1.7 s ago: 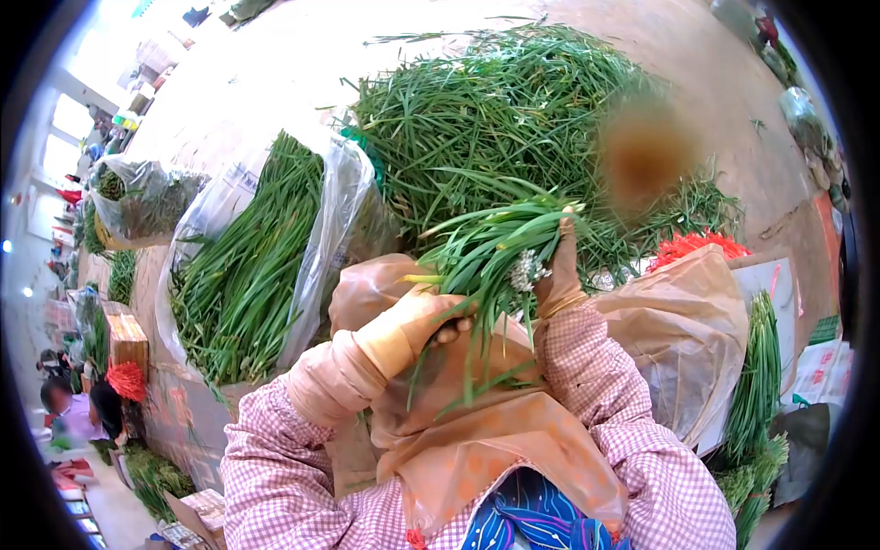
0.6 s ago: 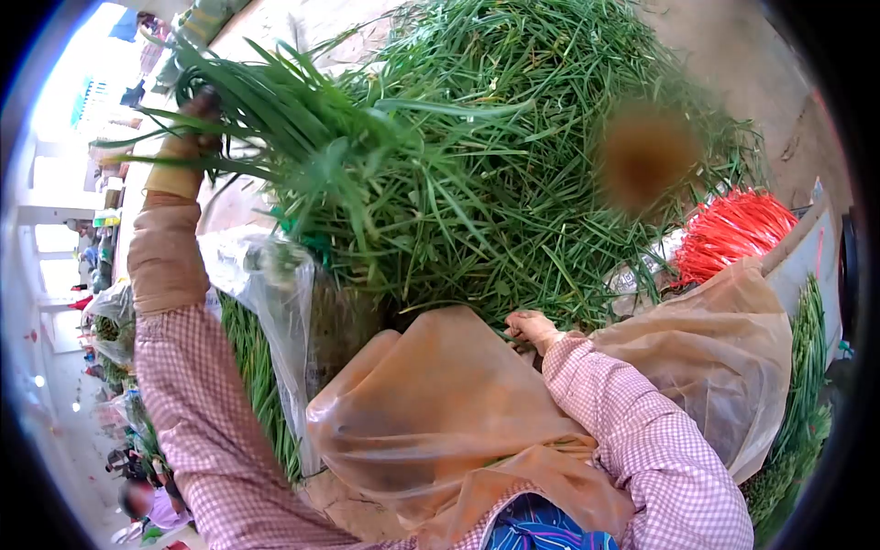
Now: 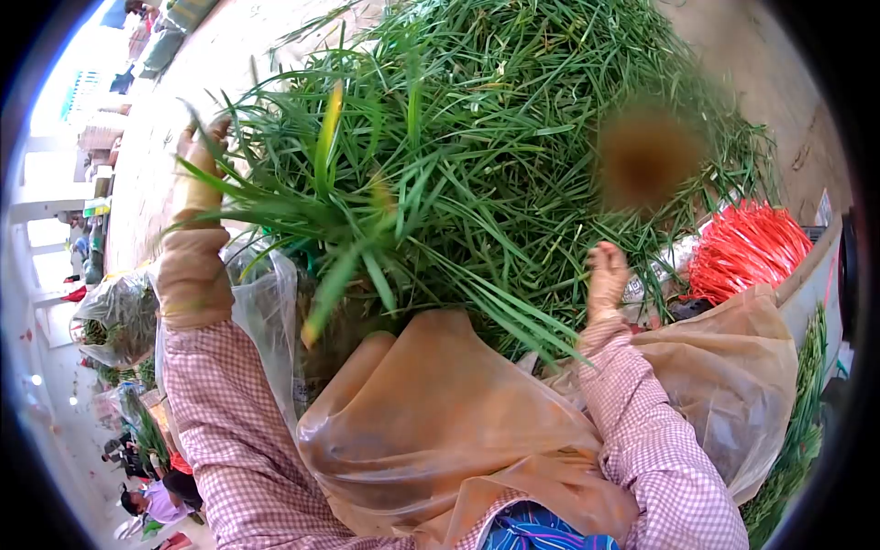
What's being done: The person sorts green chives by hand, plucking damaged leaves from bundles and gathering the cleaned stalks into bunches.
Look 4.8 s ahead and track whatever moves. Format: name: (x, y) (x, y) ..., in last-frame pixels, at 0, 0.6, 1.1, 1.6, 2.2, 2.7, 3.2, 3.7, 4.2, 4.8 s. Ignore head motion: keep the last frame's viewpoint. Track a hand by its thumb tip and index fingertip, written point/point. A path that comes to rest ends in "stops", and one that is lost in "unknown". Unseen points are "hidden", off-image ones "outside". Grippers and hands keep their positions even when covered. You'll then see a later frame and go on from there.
bunch of green chives: (309, 213) (433, 281) (433, 281) (423, 293) (444, 272) (359, 435) outside outside (380, 535) outside
left hand: (222, 116)/(204, 122) (374, 286)/(408, 250) (398, 249)/(424, 234) (375, 266)/(384, 240) (327, 323)/(310, 297) (316, 383)/(321, 336) (114, 492)/(89, 455) (183, 483)/(159, 452) (434, 545)/outside outside/(408, 477)
right hand: (597, 248)/(599, 244) (574, 135)/(625, 143) (565, 171)/(579, 150) (496, 227)/(496, 184) (480, 340)/(464, 306) (414, 437)/(399, 406) (465, 200)/(468, 146) (453, 379)/(461, 385) (419, 472)/(366, 487) outside/(362, 508)

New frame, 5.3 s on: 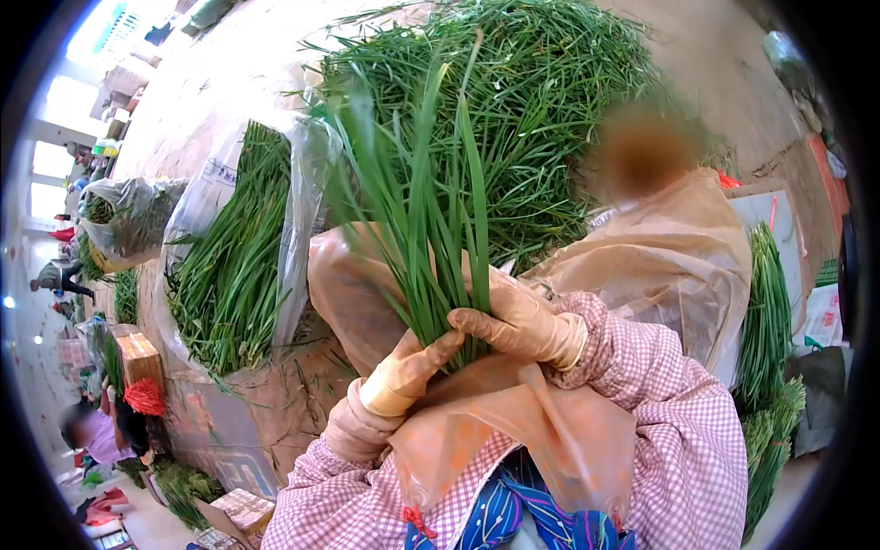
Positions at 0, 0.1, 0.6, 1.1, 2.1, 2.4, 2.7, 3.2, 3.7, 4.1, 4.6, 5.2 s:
bunch of green chives: (429, 247) (425, 246) (371, 214) (351, 283) (358, 282) (365, 274) (377, 269) (385, 272) (396, 272) (396, 274) (403, 274) (405, 279)
left hand: (458, 343)/(463, 309) (460, 344)/(465, 310) (403, 333)/(414, 312) (359, 374)/(374, 354) (364, 374)/(379, 359) (366, 380)/(381, 363) (365, 378)/(381, 363) (365, 380)/(381, 367) (369, 377)/(386, 366) (369, 377)/(387, 365) stops
right hand: (454, 319)/(432, 278) (450, 323)/(427, 273) (439, 326)/(411, 272) (449, 286)/(448, 288) (457, 168)/(455, 165) (405, 205)/(411, 191) (497, 117)/(497, 121) (461, 159)/(465, 174) (481, 111)/(477, 115) (441, 180)/(448, 176) (396, 151)/(396, 143) (403, 169)/(405, 164)

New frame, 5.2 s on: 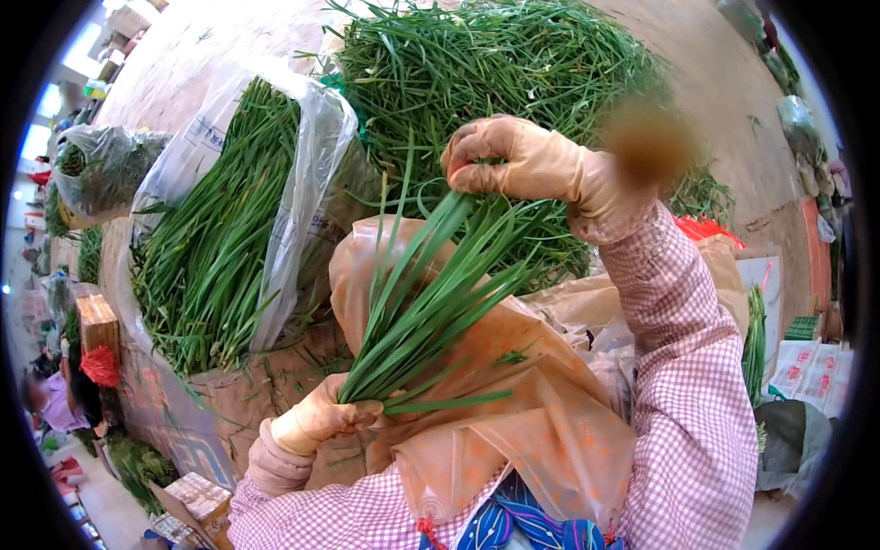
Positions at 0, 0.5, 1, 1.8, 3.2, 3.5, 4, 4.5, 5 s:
bunch of green chives: (426, 302) (427, 297) (424, 303) (434, 299) (428, 299) (426, 314) (372, 283) (453, 376) (500, 357)
left hand: (377, 410)/(399, 391) (380, 405)/(397, 391) (379, 410)/(398, 392) (381, 408)/(397, 393) (382, 413)/(401, 394) (381, 422)/(402, 401) (383, 379)/(378, 384) (457, 427)/(449, 437) (520, 398)/(522, 274)
right hand: (458, 181)/(453, 171) (486, 137)/(472, 135) (459, 176)/(450, 171) (584, 119)/(557, 122) (508, 116)/(496, 129) (424, 215)/(433, 200) (563, 159)/(565, 113) (460, 355)/(410, 347) (508, 386)/(494, 367)

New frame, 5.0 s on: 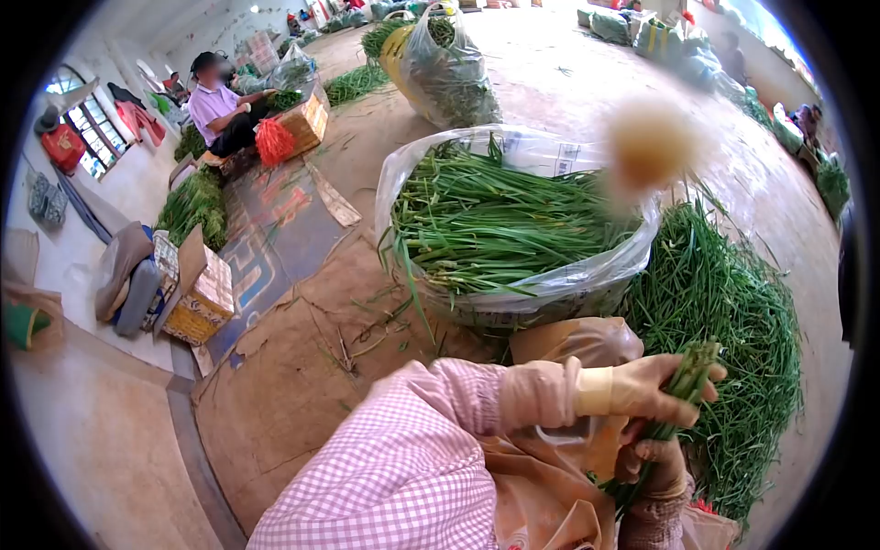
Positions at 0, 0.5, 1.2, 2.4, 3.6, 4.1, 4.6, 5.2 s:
bunch of green chives: (665, 419) (656, 411) (665, 404) (659, 417) (654, 436) (647, 435) (638, 446) (664, 406)
left hand: (686, 427)/(705, 386) (699, 373)/(703, 379) (697, 364)/(703, 361) (694, 398)/(696, 401) (682, 433)/(687, 439) (682, 431)/(685, 438) (678, 443)/(675, 448) (692, 362)/(697, 358)
right hand: (647, 443)/(637, 434) (647, 450)/(643, 423) (724, 383)/(731, 348) (703, 376)/(701, 378) (716, 363)/(690, 362) (766, 399)/(755, 406) (691, 389)/(667, 379) (698, 421)/(742, 381)

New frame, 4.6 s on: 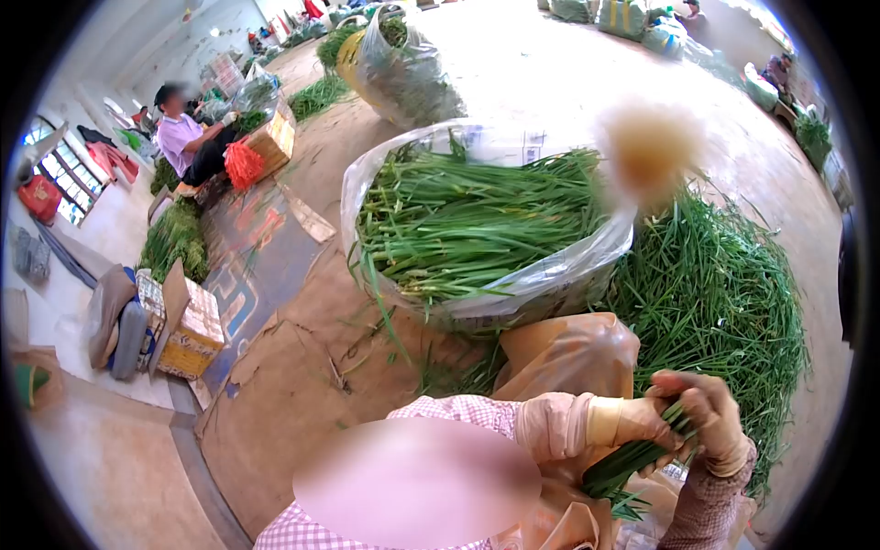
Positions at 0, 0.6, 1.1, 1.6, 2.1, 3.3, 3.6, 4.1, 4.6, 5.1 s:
bunch of green chives: (643, 448) (662, 401) (679, 380) (663, 385) (697, 474) outside stops
left hand: (685, 443)/(683, 446) (696, 355)/(700, 349) (658, 273)/(660, 270) (695, 343)/(694, 330) (699, 302)/(698, 307) unknown
right hand: (696, 388)/(670, 376) (705, 419)/(751, 370) (745, 494)/(753, 483) (694, 454)/(743, 425) (690, 533)/(729, 503) unknown

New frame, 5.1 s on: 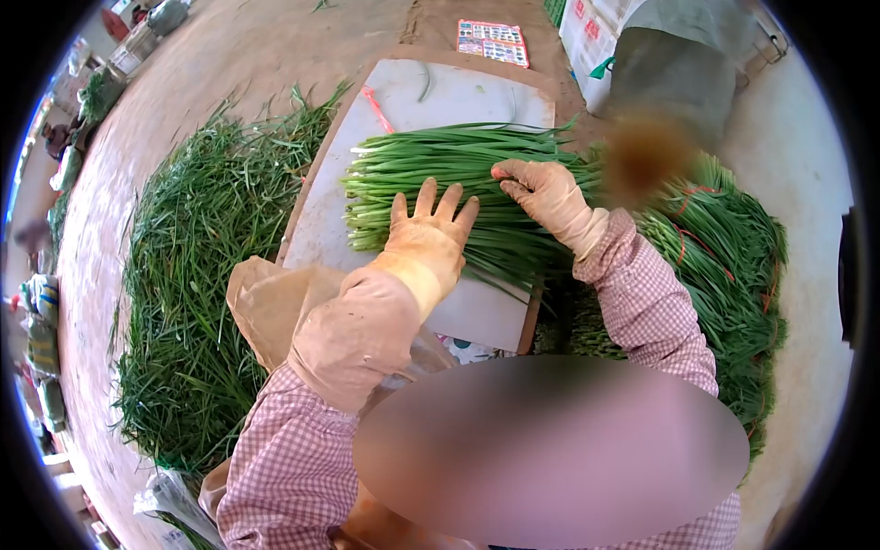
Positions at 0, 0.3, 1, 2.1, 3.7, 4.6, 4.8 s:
heap of loose chive leaves: (193, 261) (193, 261) (193, 261) (193, 261) (207, 358) (138, 409) (131, 407)
right hand: (506, 185)/(498, 171) (494, 181)/(490, 170) (332, 199)/(334, 194) (292, 438)/(297, 434) (260, 273)/(259, 254) (148, 417)/(143, 377) (158, 407)/(145, 370)

